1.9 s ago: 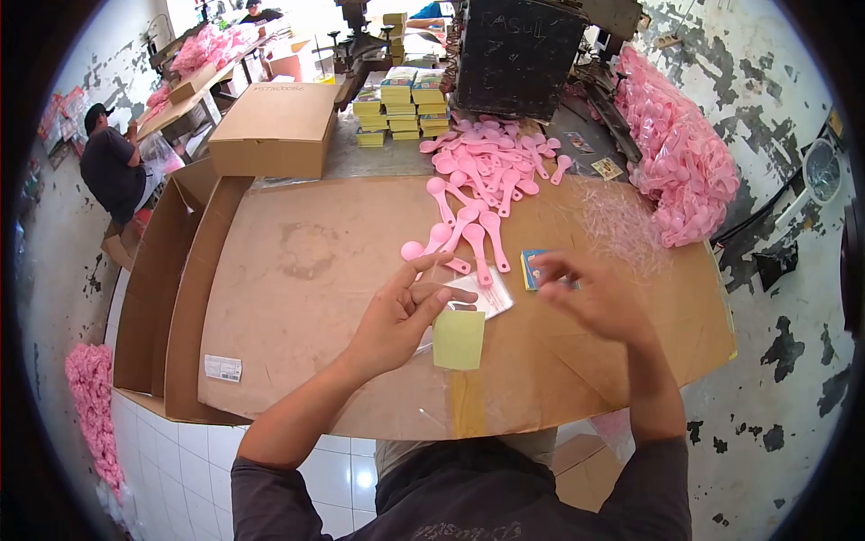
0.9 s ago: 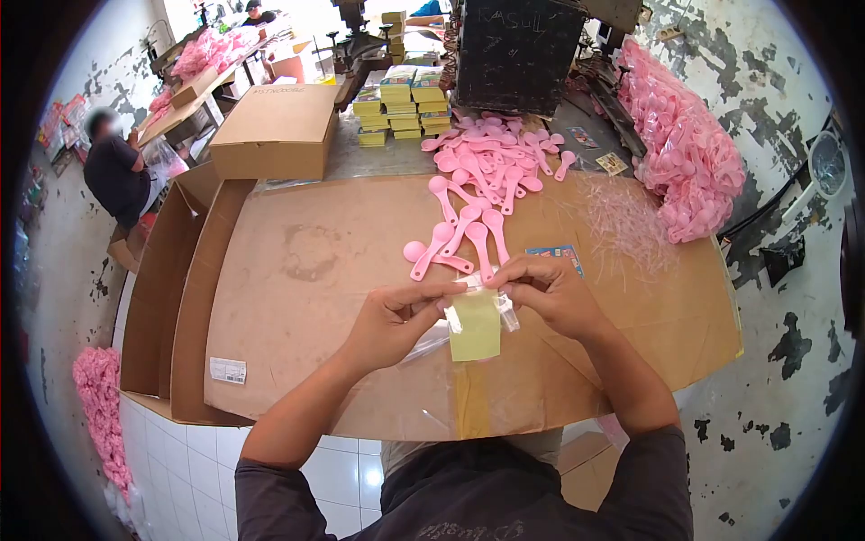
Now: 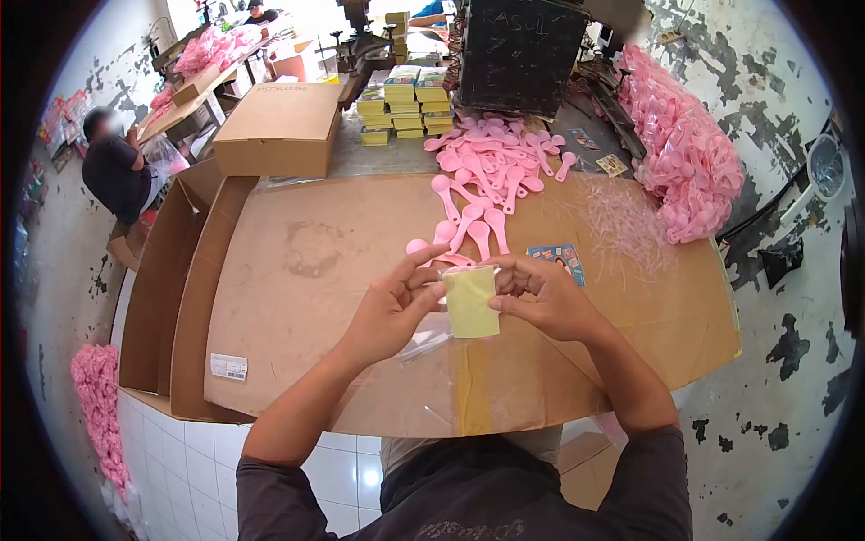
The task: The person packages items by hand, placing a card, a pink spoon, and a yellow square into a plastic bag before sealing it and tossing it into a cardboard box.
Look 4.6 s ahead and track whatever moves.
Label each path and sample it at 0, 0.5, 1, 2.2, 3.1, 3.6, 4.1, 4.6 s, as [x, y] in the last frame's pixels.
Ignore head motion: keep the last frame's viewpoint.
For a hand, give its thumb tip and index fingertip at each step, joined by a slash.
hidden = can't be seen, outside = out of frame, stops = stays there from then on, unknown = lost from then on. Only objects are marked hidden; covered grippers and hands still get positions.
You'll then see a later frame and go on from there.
clear packet with yellow card and pink spoon: [472, 303] [232, 172] hidden hidden hidden hidden hidden hidden
blue picture card with yellow back: [558, 261] [558, 261] [557, 265] [479, 303] [430, 295] [440, 302] [448, 349] [460, 343]
clear plastic bag: [430, 334] [430, 334] [460, 310] [451, 323] [431, 300] [440, 310] [448, 344] [467, 331]
pink plastic spoon: [481, 242] [481, 242] [481, 242] [481, 242] [483, 245] [500, 268] [456, 336] [465, 319]
left hand: [447, 287]/[457, 262] [242, 212]/[259, 188] [445, 297]/[440, 277] [465, 311]/[461, 267] [439, 275]/[441, 266] [448, 287]/[452, 272] [465, 312]/[475, 294] [452, 307]/[465, 275]
right hand: [493, 306]/[478, 266] [564, 250]/[565, 224] [567, 253]/[568, 240] [495, 290]/[485, 269] [488, 248]/[500, 244] [508, 271]/[499, 261] [484, 299]/[434, 281] [497, 296]/[483, 291]

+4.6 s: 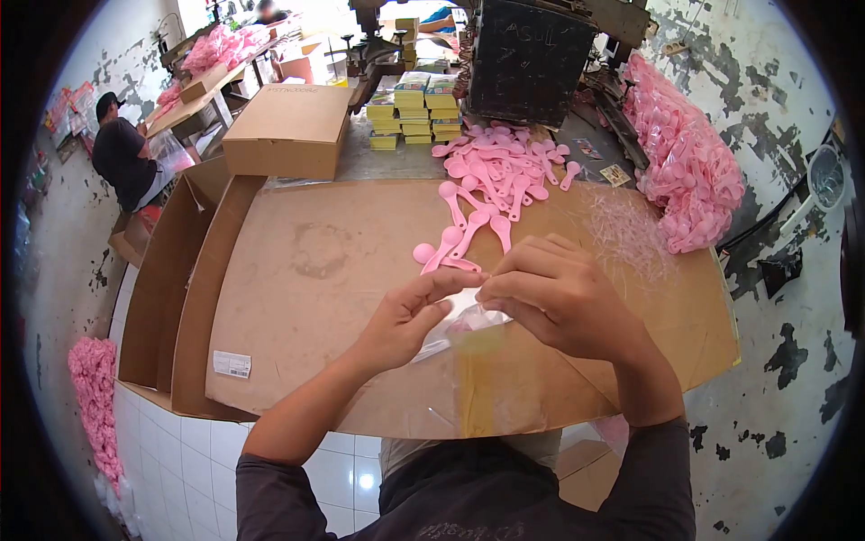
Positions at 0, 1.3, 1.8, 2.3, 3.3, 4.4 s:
pink plastic spoon: [474, 321] hidden hidden hidden [486, 367] hidden
left hand: [460, 310]/[473, 279] [467, 320]/[472, 281] [465, 303]/[475, 271] [468, 305]/[474, 278] [459, 302]/[475, 296] [387, 242]/[385, 226]
right hand: [506, 299]/[493, 293] [584, 247]/[579, 247] [660, 243]/[657, 223] [496, 312]/[488, 297] [510, 307]/[500, 301] [567, 267]/[573, 247]

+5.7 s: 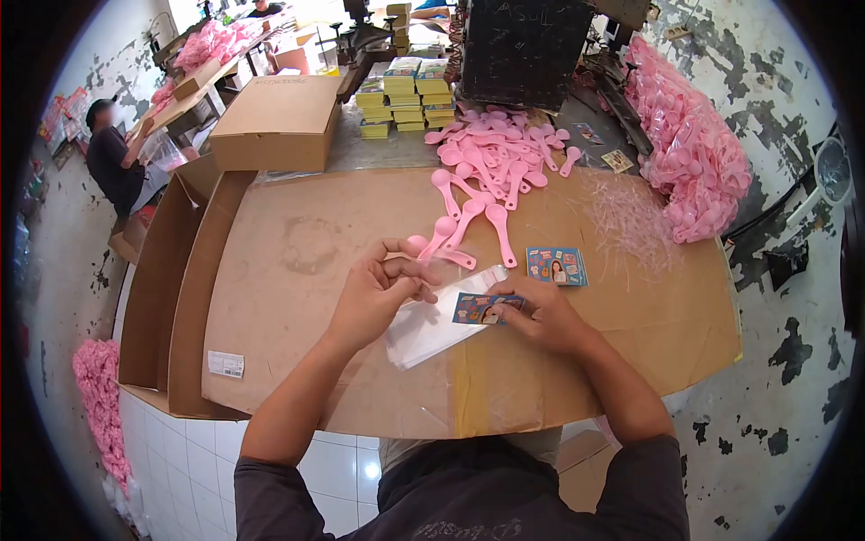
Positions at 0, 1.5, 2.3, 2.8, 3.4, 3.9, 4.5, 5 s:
blue picture card with yellow back: [487, 308] [490, 303] [445, 320] [446, 324] [451, 340] [460, 343] [473, 349] [458, 376]
clear plastic bag: [423, 306] [441, 326] [422, 338] [423, 334] [429, 348] [432, 371] [436, 363] [432, 390]
pink plastic spoon: [501, 233] [501, 233] [491, 231] [501, 280] [475, 319] [461, 351] [450, 379] [442, 399]
left hand: [420, 277]/[429, 262] [462, 323]/[462, 321] [452, 297]/[455, 290] [451, 299]/[457, 289] [463, 316]/[473, 301] [458, 318]/[470, 289] [461, 323]/[479, 300] [463, 329]/[465, 305]
right hand: [500, 311]/[493, 292] [496, 294]/[509, 259] [503, 242]/[509, 230] [522, 272]/[512, 267] [489, 296]/[466, 272] [486, 326]/[477, 319] [483, 310]/[480, 296] [473, 314]/[467, 299]

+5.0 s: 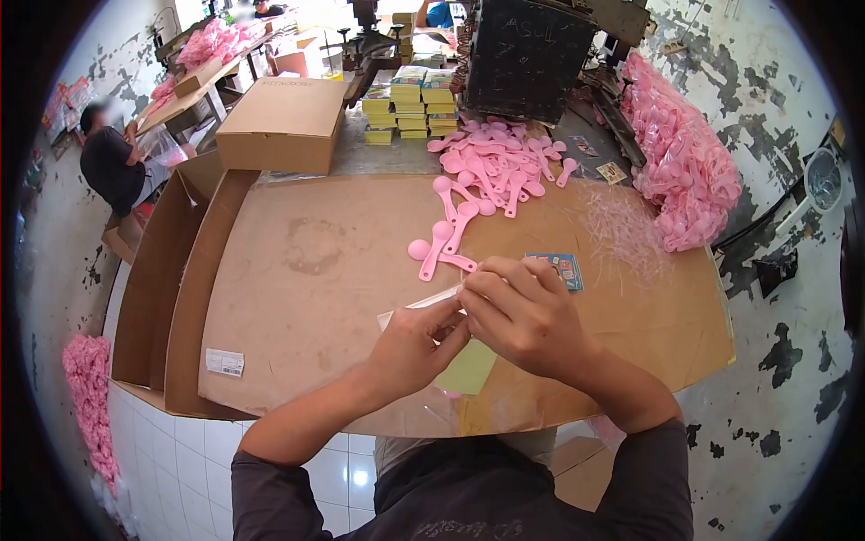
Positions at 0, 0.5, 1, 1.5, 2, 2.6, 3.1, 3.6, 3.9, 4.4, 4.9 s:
blue picture card with yellow back: [468, 369] [462, 353] [464, 348] [472, 344] [479, 332] [484, 337] [484, 331] [469, 305] [202, 196] hidden hidden
clear plastic bag: [465, 367] [462, 351] [464, 348] [472, 344] [479, 332] [484, 337] [484, 333] [469, 309] [205, 189] hidden hidden
pink plastic spoon: [450, 394] [454, 382] [465, 380] [468, 377] [481, 360] [485, 371] [486, 367] [477, 350] [222, 157] hidden hidden
blue picture card with yellow back: [561, 269] [561, 269] [561, 269] [561, 269] [561, 269] [561, 269] [561, 269] [561, 269] [561, 269] [560, 270] [505, 319]
clear plastic bag: [419, 308] [419, 308] [419, 308] [419, 308] [419, 308] [419, 308] [419, 308] [419, 308] [419, 308] [466, 317] [459, 322]
left hand: [469, 326]/[471, 304] [456, 306]/[466, 288] [456, 296]/[466, 284] [462, 307]/[469, 294] [460, 302]/[469, 289] [454, 313]/[471, 302] [459, 315]/[471, 301] [447, 305]/[455, 287] [223, 225]/[246, 187] [452, 303]/[447, 286] [447, 301]/[447, 289]
right hand: [481, 311]/[476, 296] [661, 253]/[653, 261] [624, 273]/[618, 273] [623, 251]/[615, 241] [491, 312]/[483, 295] [511, 306]/[499, 300] [507, 306]/[495, 287] [508, 300]/[497, 267] [567, 262]/[567, 241] [563, 265]/[564, 251] [509, 325]/[502, 315]

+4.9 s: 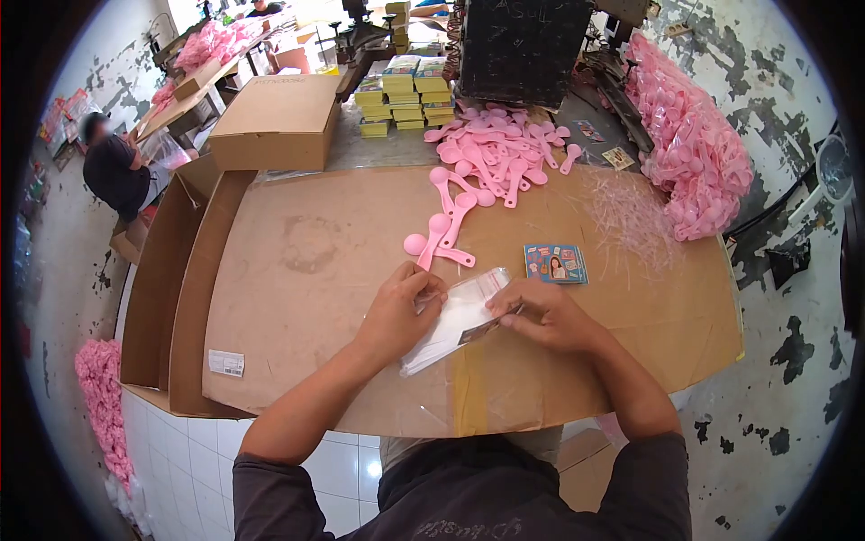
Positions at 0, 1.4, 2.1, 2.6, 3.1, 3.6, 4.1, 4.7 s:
blue picture card with yellow back: [489, 325] [480, 281] [411, 323] [398, 304] [426, 334] [407, 359] [409, 364] [413, 372]
clear plastic bag: [453, 321] [441, 328] [425, 328] [412, 307] [434, 334] [423, 346] [468, 302] [443, 352]
pink plastic spoon: [434, 239] [434, 239] [434, 239] [451, 243] [474, 248] [429, 338] [480, 295] [450, 349]
left hand: [442, 299]/[442, 285] [447, 298]/[452, 299] [439, 291]/[445, 287] [416, 273]/[423, 263] [441, 293]/[448, 284] [437, 290]/[449, 280] [459, 330]/[463, 272] [442, 303]/[453, 270]
right hand: [507, 323]/[499, 313] [522, 272]/[519, 247] [469, 290]/[462, 274] [435, 252]/[412, 230] [496, 224]/[491, 189] [471, 266]/[463, 243] [511, 269]/[490, 260] [482, 268]/[477, 251]

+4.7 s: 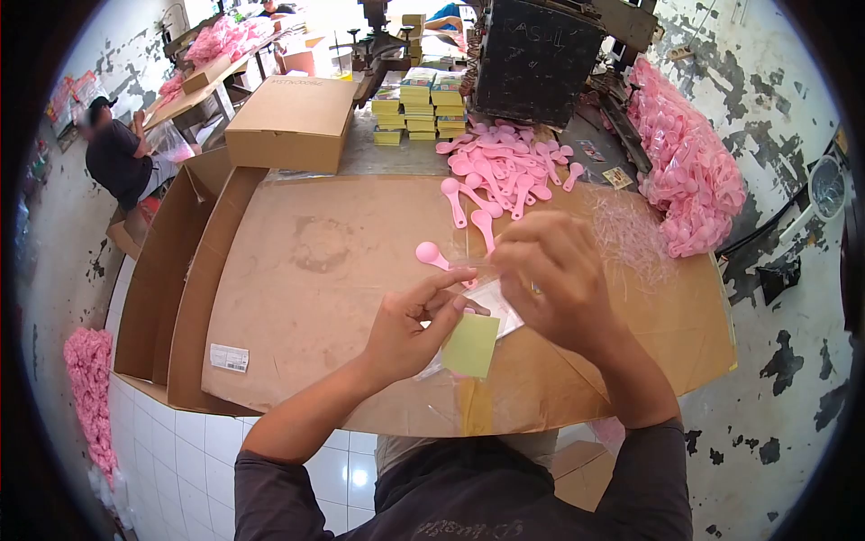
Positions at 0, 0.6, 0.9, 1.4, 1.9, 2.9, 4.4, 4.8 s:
blue picture card with yellow back: [470, 345] [466, 360] [467, 355] [471, 363] [471, 342] [485, 326] [269, 173] hidden
clear plastic bag: [469, 344] [466, 357] [467, 352] [471, 360] [471, 342] [485, 326] [276, 172] hidden
pink plastic spoon: [468, 346] [441, 384] [451, 384] [447, 385] [468, 377] [485, 360] [309, 163] hidden
left hand: [461, 303]/[471, 273] [468, 324]/[479, 283] [467, 317]/[469, 277] [477, 330]/[482, 286] [462, 302]/[460, 262] [461, 304]/[471, 291] [255, 210]/[269, 190] [447, 293]/[443, 272]
right hand: [505, 268]/[503, 253] [510, 244]/[521, 230] [536, 284]/[539, 268] [505, 292]/[509, 280] [675, 258]/[677, 243] [507, 293]/[495, 287] [567, 254]/[568, 236] [572, 266]/[572, 255]

